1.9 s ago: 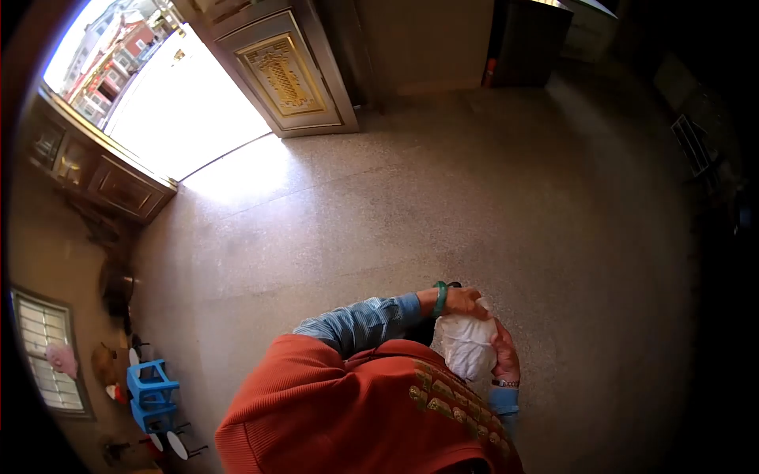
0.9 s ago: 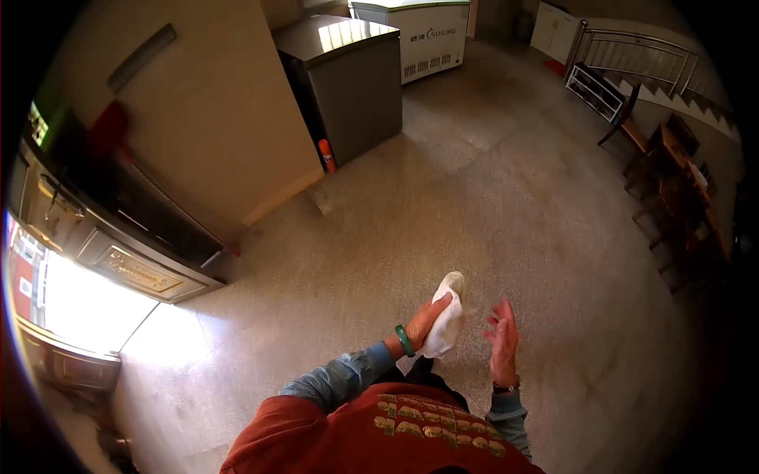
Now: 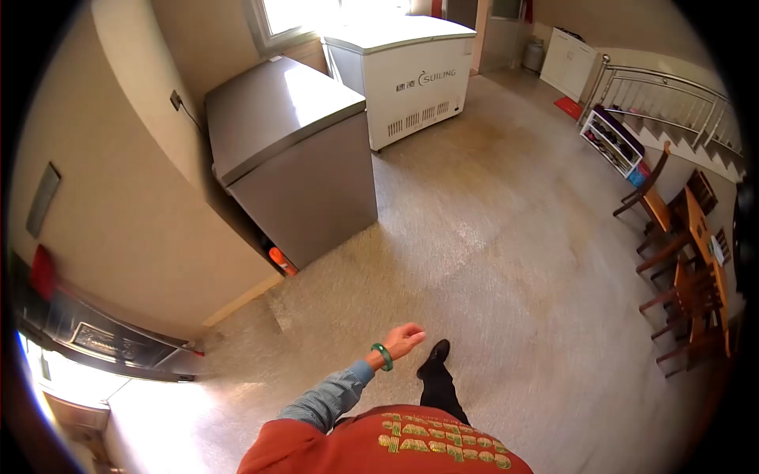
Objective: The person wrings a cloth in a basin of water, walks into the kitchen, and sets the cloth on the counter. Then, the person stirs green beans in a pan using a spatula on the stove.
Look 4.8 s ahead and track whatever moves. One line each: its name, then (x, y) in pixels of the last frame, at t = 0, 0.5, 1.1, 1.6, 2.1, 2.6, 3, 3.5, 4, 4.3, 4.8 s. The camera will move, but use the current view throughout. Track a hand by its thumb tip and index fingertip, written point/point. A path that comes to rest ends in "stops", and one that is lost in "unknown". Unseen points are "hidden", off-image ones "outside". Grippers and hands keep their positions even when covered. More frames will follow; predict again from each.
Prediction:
white cloth: (501, 348) (535, 246) (542, 174) (542, 137) (548, 123) (544, 100) (521, 64) (495, 49) (474, 39) (464, 38) (445, 28)
left hand: (423, 333)/(420, 332) (374, 297)/(372, 304) (455, 130)/(454, 134) (458, 146)/(456, 150) (472, 94)/(472, 97) (500, 76)/(499, 77) (481, 73)/(482, 75) (469, 45)/(470, 46) (452, 50)/(452, 52) (439, 50)/(439, 52) (418, 29)/(418, 30)
right hand: (511, 434)/(499, 433) (551, 242)/(539, 240) (555, 211)/(547, 213) (549, 132)/(544, 134) (551, 121)/(546, 120) (545, 98)/(542, 100) (523, 61)/(521, 63) (515, 69)/(514, 73) (472, 37)/(473, 40) (462, 36)/(463, 39) (456, 41)/(459, 44)

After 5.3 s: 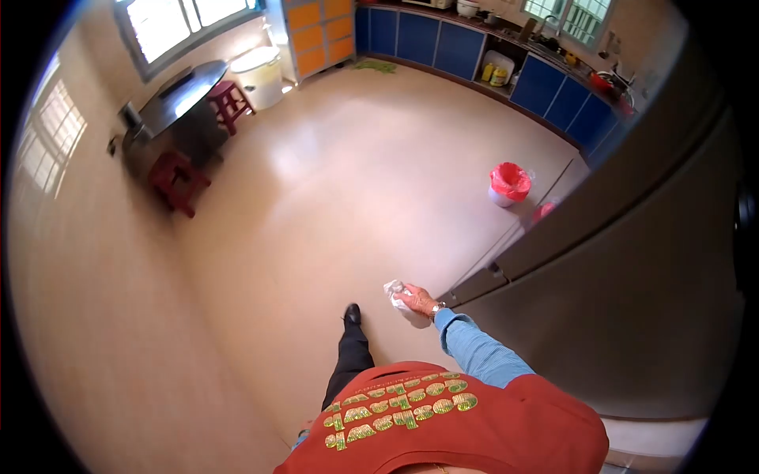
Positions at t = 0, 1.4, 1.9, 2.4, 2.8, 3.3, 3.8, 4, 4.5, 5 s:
white cloth: (402, 299) (485, 165) (513, 145) (612, 119) (623, 134) (617, 143) stops
left hand: (313, 411)/(313, 414) (387, 123)/(386, 126) (469, 85)/(469, 88) (476, 89)/(474, 88) (562, 71)/(560, 71) (638, 98)/(640, 99) (652, 129)/(657, 132) (656, 129)/(659, 131) (662, 118)/(661, 119) (661, 117)/(659, 118)
right hand: (397, 298)/(400, 289) (489, 150)/(488, 153) (519, 135)/(517, 140) (613, 110)/(620, 117) (623, 125)/(630, 129) (619, 135)/(626, 138) (585, 113)/(584, 115) (584, 112)/(582, 114) (595, 115)/(594, 117) (608, 114)/(607, 116)

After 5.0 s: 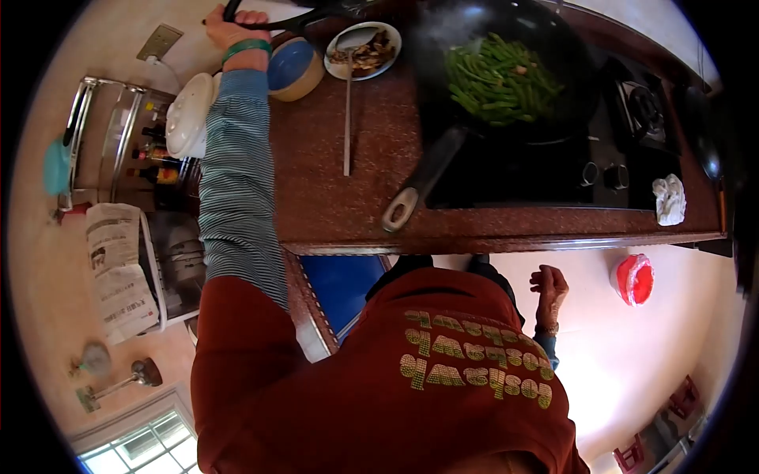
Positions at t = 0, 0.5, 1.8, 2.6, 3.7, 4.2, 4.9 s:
steel and glass wok lid: (326, 6) (256, 26) (269, 29) stops
long metal spatula: (349, 95) (349, 95) (537, 133) (536, 143) (614, 73) (596, 75) (558, 82)
green beans: (503, 81) (503, 81) (503, 81) (503, 81) (501, 81) (507, 95) (476, 77)
left hand: (218, 9)/(229, 17) (231, 26)/(220, 34) (433, 184)/(446, 167) (442, 191)/(448, 168) (445, 203)/(446, 176) (444, 199)/(446, 175) (444, 200)/(444, 170)
right hand: (547, 268)/(540, 266) (350, 162)/(367, 134) (571, 198)/(557, 165) (583, 173)/(593, 145) (698, 88)/(676, 81) (696, 136)/(675, 107) (655, 104)/(631, 102)

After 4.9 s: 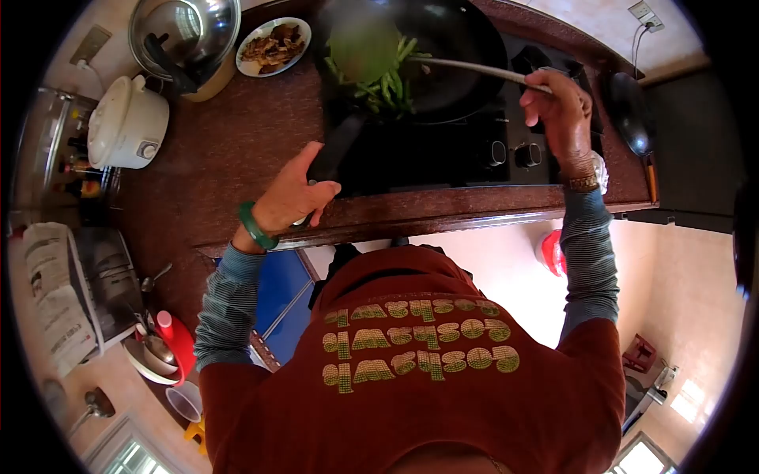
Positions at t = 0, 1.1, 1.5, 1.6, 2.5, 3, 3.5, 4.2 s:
long metal spatula: (457, 64) (469, 40) (508, 89) (467, 82) (471, 96) (452, 73) (494, 78) (486, 103)
green beans: (374, 65) (373, 72) (375, 73) (368, 66) (407, 55) (406, 67) (404, 70) (402, 73)
left hand: (336, 185)/(338, 157) (337, 187)/(336, 154) (339, 186)/(338, 153) (340, 186)/(340, 155) (340, 185)/(331, 146) (340, 185)/(335, 150) (338, 186)/(322, 144) (339, 183)/(332, 146)
right hand: (561, 77)/(534, 78) (581, 66)/(555, 65) (617, 81)/(583, 81) (573, 87)/(544, 85) (538, 187)/(522, 173) (505, 141)/(495, 132) (544, 148)/(537, 140) (554, 185)/(542, 177)

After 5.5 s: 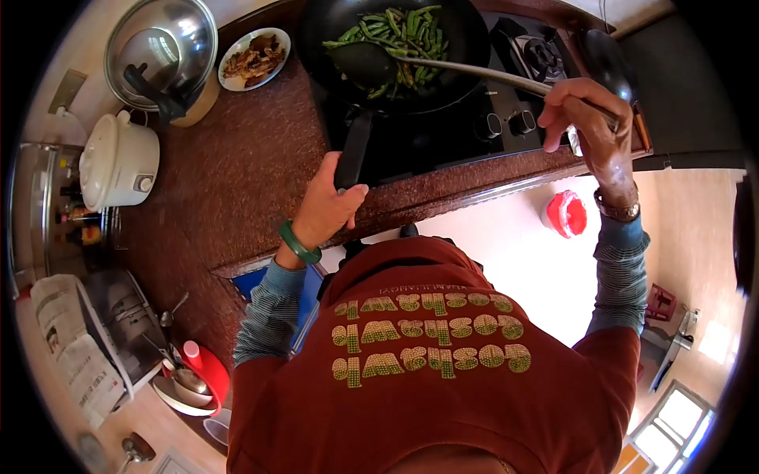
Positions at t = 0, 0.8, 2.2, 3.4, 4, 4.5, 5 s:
long metal spatula: (457, 66) (467, 29) (488, 12) (503, 36) outside (393, 14) (378, 8)
left hand: (366, 186)/(357, 164) (368, 189)/(359, 160) (370, 187)/(360, 160) (371, 186)/(363, 162) (371, 177)/(353, 149) (375, 173)/(355, 143) (375, 174)/(361, 147)
right hand: (574, 104)/(552, 99) (533, 79)/(517, 71) (572, 57)/(554, 50) (571, 71)/(555, 68) (525, 25)/(504, 19) (464, 28)/(447, 30) (437, 14)/(421, 21)

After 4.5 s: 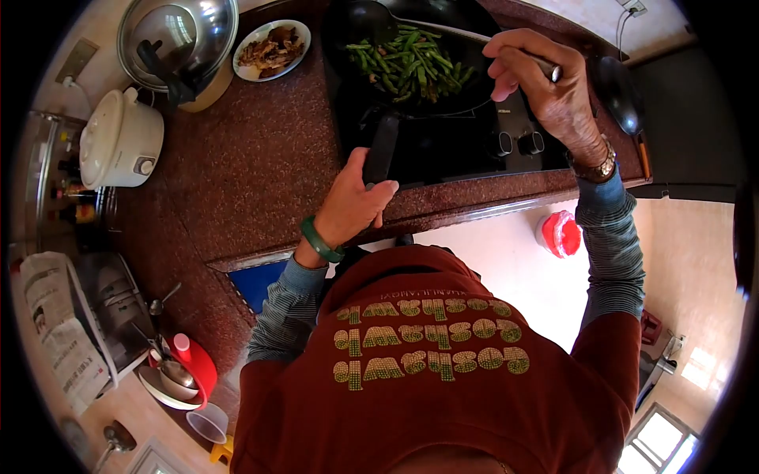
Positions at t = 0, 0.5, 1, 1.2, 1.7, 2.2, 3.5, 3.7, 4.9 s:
long metal spatula: (439, 27) (426, 20) (452, 28) (522, 35) (537, 62) (495, 62) (542, 58) (525, 53) (482, 61)
green beans: (409, 63) (409, 62) (414, 60) (417, 60) (426, 64) (407, 62) stops
empty white plate: (164, 392) (164, 392) (164, 392) (164, 392) (164, 392) (164, 392) (153, 418) (163, 328) (255, 165)
left hand: (393, 182)/(373, 149) (393, 183)/(379, 154) (391, 181)/(367, 145) (390, 178)/(375, 151) (380, 178)/(362, 153) (227, 331)/(226, 332) (175, 445)/(173, 444) (169, 374)/(165, 362) (231, 188)/(233, 181)
right hand: (507, 54)/(489, 52) (483, 36)/(465, 39) (510, 67)/(499, 62) (576, 84)/(560, 72) (622, 98)/(605, 92) (587, 104)/(571, 91) (641, 58)/(609, 53) (626, 65)/(599, 56) (504, 153)/(502, 130)

